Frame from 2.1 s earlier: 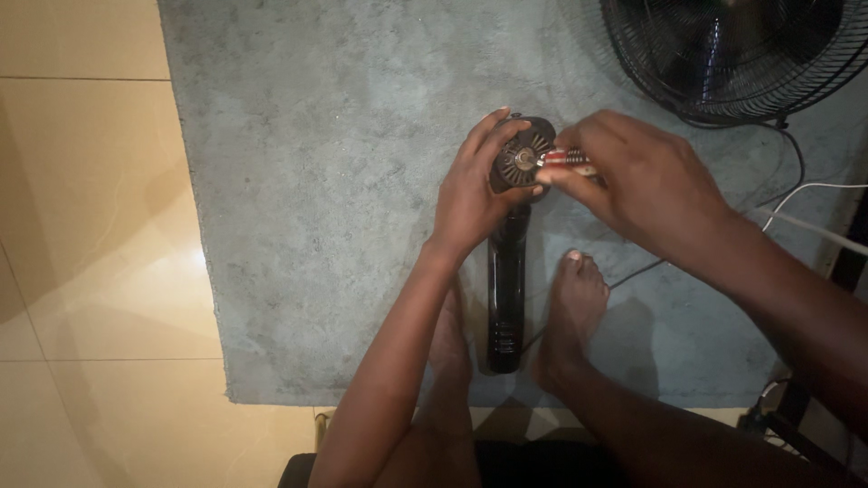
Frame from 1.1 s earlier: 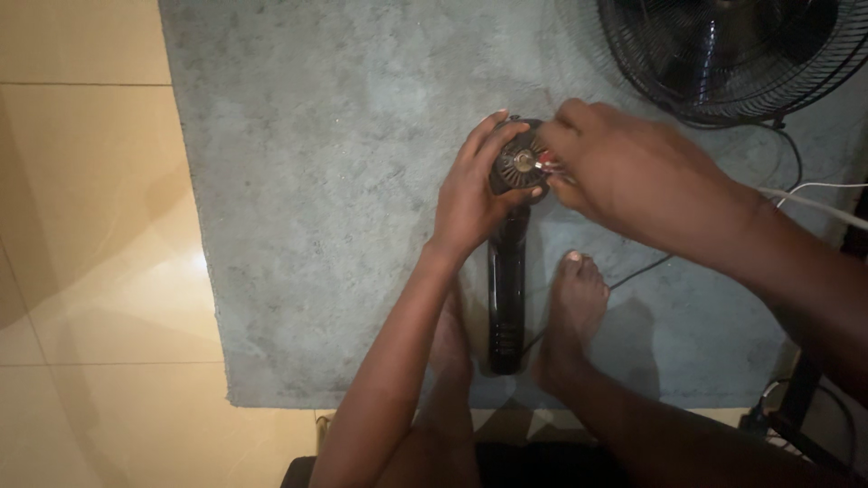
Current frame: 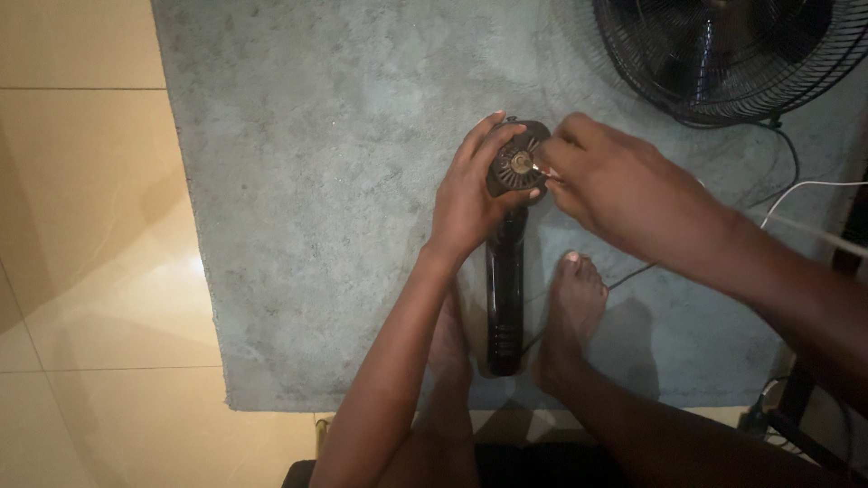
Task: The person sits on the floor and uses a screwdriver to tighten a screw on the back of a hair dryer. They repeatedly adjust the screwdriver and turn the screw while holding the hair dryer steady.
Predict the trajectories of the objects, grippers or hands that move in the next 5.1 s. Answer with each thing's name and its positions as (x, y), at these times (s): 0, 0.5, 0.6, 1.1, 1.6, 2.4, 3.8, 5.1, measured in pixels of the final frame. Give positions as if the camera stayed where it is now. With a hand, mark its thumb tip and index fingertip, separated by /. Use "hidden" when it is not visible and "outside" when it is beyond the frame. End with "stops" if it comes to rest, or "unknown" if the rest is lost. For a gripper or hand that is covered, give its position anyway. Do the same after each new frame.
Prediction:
stars-and-stripes screwdriver: (549, 171) (574, 165) (585, 168) (581, 165) (562, 170) (565, 169) (568, 165) (576, 160)
left hand: (538, 200)/(522, 128) (537, 199)/(521, 129) (538, 199)/(523, 128) (538, 202)/(523, 130) (538, 202)/(525, 130) (546, 193)/(534, 131) (543, 176)/(545, 158) (547, 175)/(543, 159)
right hand: (551, 191)/(551, 158) (568, 181)/(569, 156) (575, 185)/(572, 161) (571, 181)/(569, 158) (567, 191)/(568, 153) (562, 196)/(567, 154) (553, 188)/(585, 158) (560, 186)/(595, 151)

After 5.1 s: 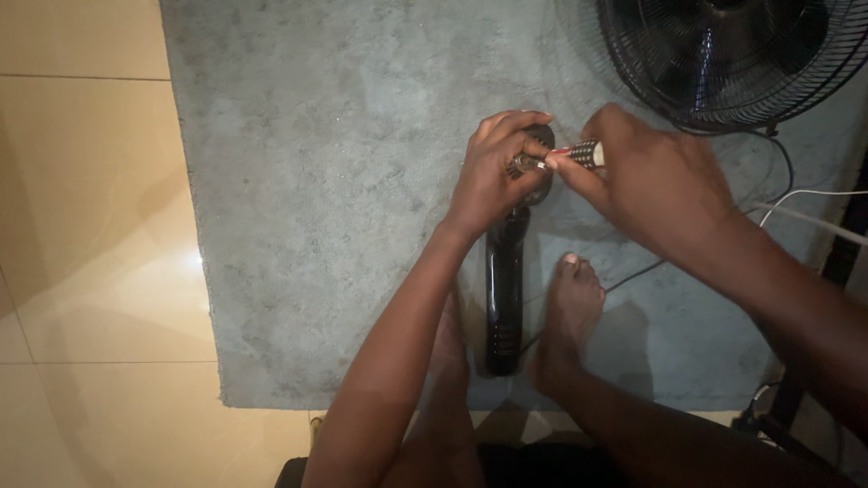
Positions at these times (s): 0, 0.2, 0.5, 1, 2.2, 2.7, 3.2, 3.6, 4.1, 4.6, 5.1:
stars-and-stripes screwdriver: (576, 156) (562, 173) (561, 171) (574, 157) (562, 173) (574, 157) (570, 170) (574, 159) (565, 170) (576, 160) (588, 161)
right hand: (561, 180)/(595, 147) (560, 199)/(579, 157) (555, 195)/(568, 154) (558, 183)/(589, 146) (551, 195)/(571, 160) (550, 182)/(584, 139) (556, 191)/(587, 163) (557, 185)/(594, 158) (554, 193)/(571, 147) (555, 181)/(587, 153) (565, 184)/(603, 146)

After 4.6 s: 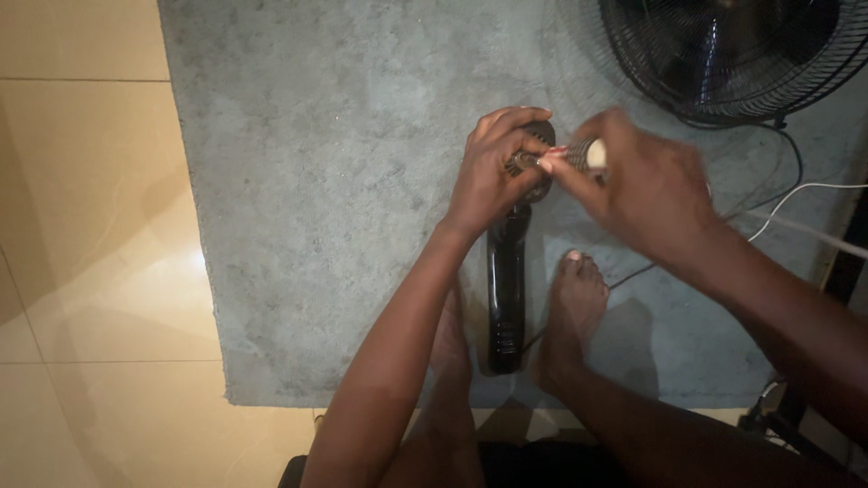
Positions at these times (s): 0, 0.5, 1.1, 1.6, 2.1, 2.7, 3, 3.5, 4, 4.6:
stars-and-stripes screwdriver: (575, 156) (587, 157) (564, 171) (577, 158) (586, 156) (585, 156) (583, 158) (570, 154) (564, 157) (573, 165)
left hand: (548, 170)/(547, 153) (545, 172)/(548, 155) (540, 171)/(544, 157) (549, 183)/(542, 134) (547, 195)/(528, 113) (549, 196)/(531, 119) (549, 195)/(531, 120) (543, 200)/(526, 117) (543, 191)/(507, 108) (539, 190)/(514, 114)
right hand: (553, 178)/(587, 148) (564, 181)/(603, 141) (555, 198)/(572, 148) (566, 182)/(583, 139) (579, 177)/(600, 139) (580, 176)/(598, 138) (579, 179)/(611, 146) (552, 175)/(585, 132) (549, 178)/(577, 138) (591, 193)/(578, 149)

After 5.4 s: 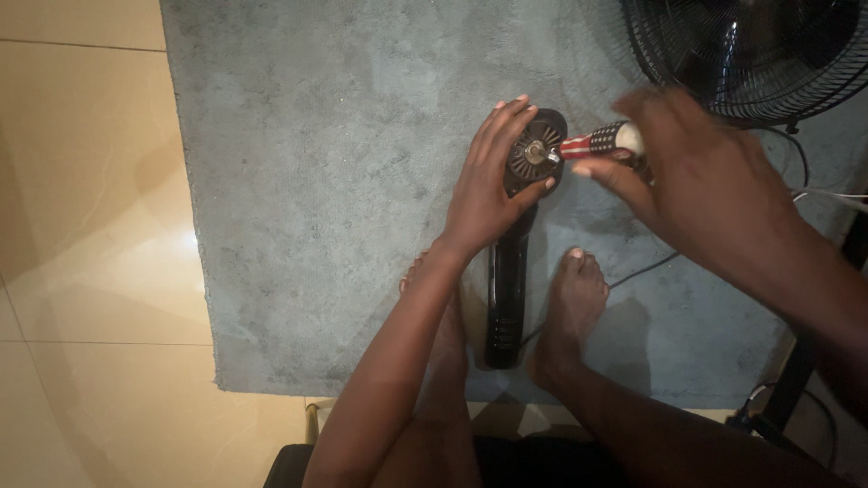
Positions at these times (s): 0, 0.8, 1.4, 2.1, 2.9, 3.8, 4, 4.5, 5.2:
stars-and-stripes screwdriver: (598, 142) (600, 150) (588, 166) (591, 159) (611, 148) (596, 155) (596, 152) (607, 142) (639, 204)
right hand: (589, 177)/(622, 124) (594, 182)/(631, 139) (572, 186)/(586, 141) (587, 186)/(608, 143) (598, 174)/(644, 133) (592, 186)/(607, 130) (589, 180)/(628, 150) (593, 159)/(645, 129) (649, 187)/(658, 188)

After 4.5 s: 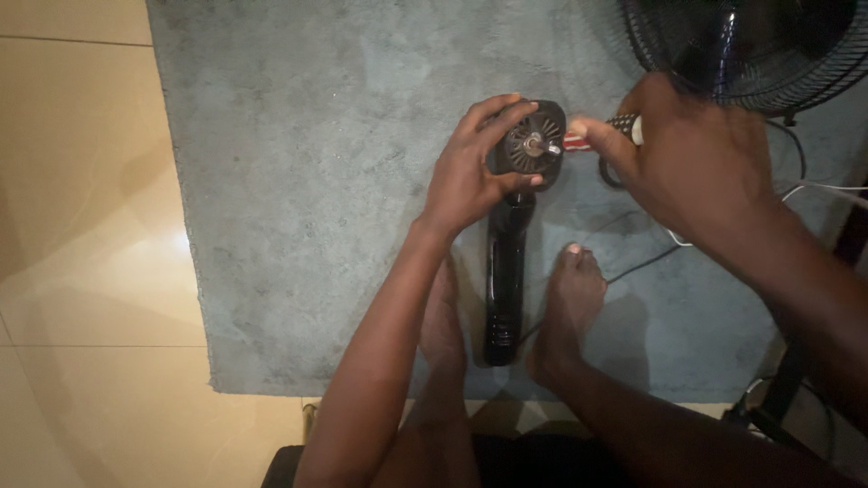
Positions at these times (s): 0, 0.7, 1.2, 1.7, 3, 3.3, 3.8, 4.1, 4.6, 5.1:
stars-and-stripes screwdriver: (601, 134) (633, 196) (577, 240) stops
small silver screw: hidden hidden hidden hidden hidden (639, 165) (539, 142) (518, 142) stops
right hand: (587, 150)/(639, 120) (643, 179)/(652, 180) (605, 197)/(611, 192) (627, 174)/(637, 166) (626, 178)/(638, 174) (642, 171)/(655, 171) (546, 150)/(552, 131) (524, 149)/(531, 141) stops

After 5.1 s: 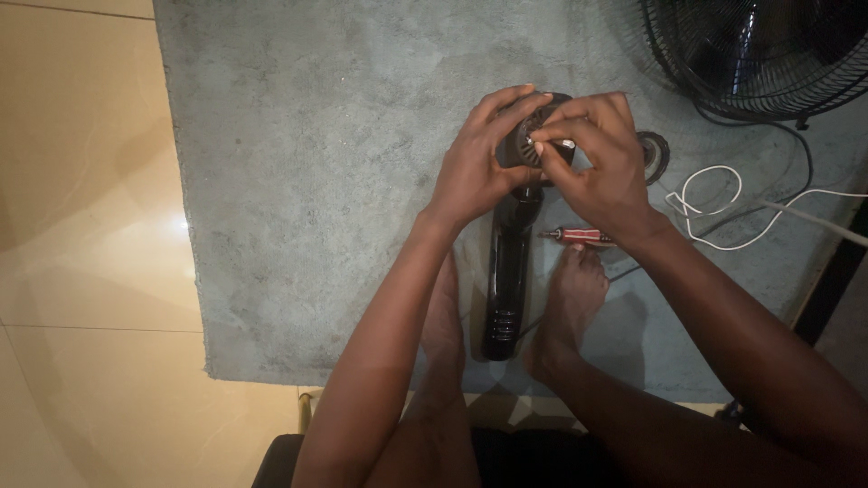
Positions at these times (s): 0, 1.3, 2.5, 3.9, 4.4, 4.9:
stars-and-stripes screwdriver: (579, 236) (579, 236) (589, 235) (578, 155) (577, 150) (569, 147)
right hand: (541, 147)/(541, 134) (541, 133)/(553, 130) (586, 249)/(590, 229) (564, 179)/(568, 149) (561, 178)/(568, 143) (570, 189)/(590, 145)

